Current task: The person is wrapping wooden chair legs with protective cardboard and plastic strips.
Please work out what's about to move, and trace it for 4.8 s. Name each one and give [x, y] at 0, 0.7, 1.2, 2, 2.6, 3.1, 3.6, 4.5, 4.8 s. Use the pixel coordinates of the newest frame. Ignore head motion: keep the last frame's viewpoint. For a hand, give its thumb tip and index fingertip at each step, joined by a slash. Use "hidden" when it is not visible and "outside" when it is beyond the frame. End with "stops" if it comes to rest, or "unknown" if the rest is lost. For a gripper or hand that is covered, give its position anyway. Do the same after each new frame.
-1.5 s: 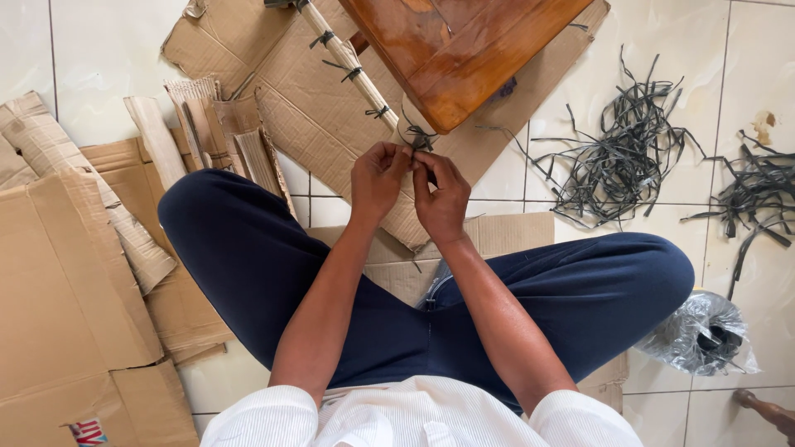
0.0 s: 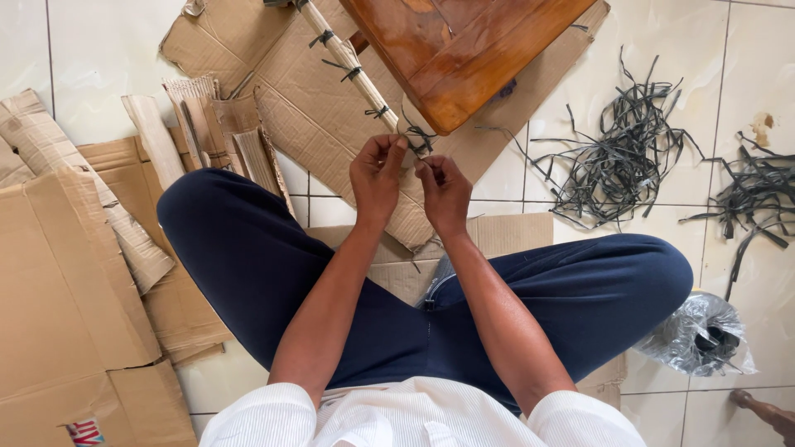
loose black plastic strip: [507, 133] [507, 133] [507, 133] [507, 133] [507, 133] [507, 133] [517, 130] [482, 154] [490, 150]
left hand: [400, 141]/[403, 144] [411, 150]/[411, 147] [387, 151]/[395, 151] [459, 187]/[453, 183] [479, 201]/[473, 196] [476, 197]/[469, 194] [468, 183]/[463, 180] [459, 185]/[451, 172] [468, 191]/[461, 180]
right hand: [420, 163]/[423, 167] [416, 168]/[417, 164] [417, 169]/[419, 161] [459, 182]/[463, 174] [532, 169]/[548, 157] [532, 167]/[543, 155] [507, 155]/[512, 141] [477, 195]/[481, 198] [534, 154]/[542, 150]

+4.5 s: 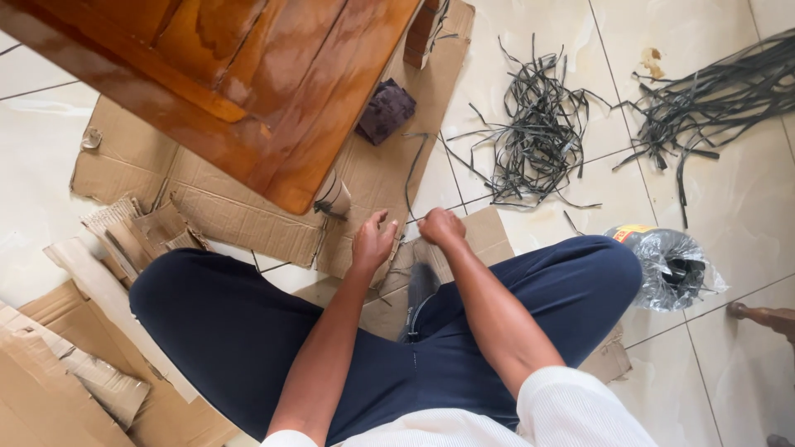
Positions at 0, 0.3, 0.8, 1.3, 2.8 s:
left hand: [395, 222]/[385, 211] [404, 225]/[396, 215] [398, 218]/[392, 210] [390, 211]/[387, 205] [366, 215]/[362, 214]
right hand: [418, 223]/[424, 223] [460, 164]/[466, 157] [469, 158]/[472, 148] [405, 192]/[406, 190] [395, 172]/[385, 172]

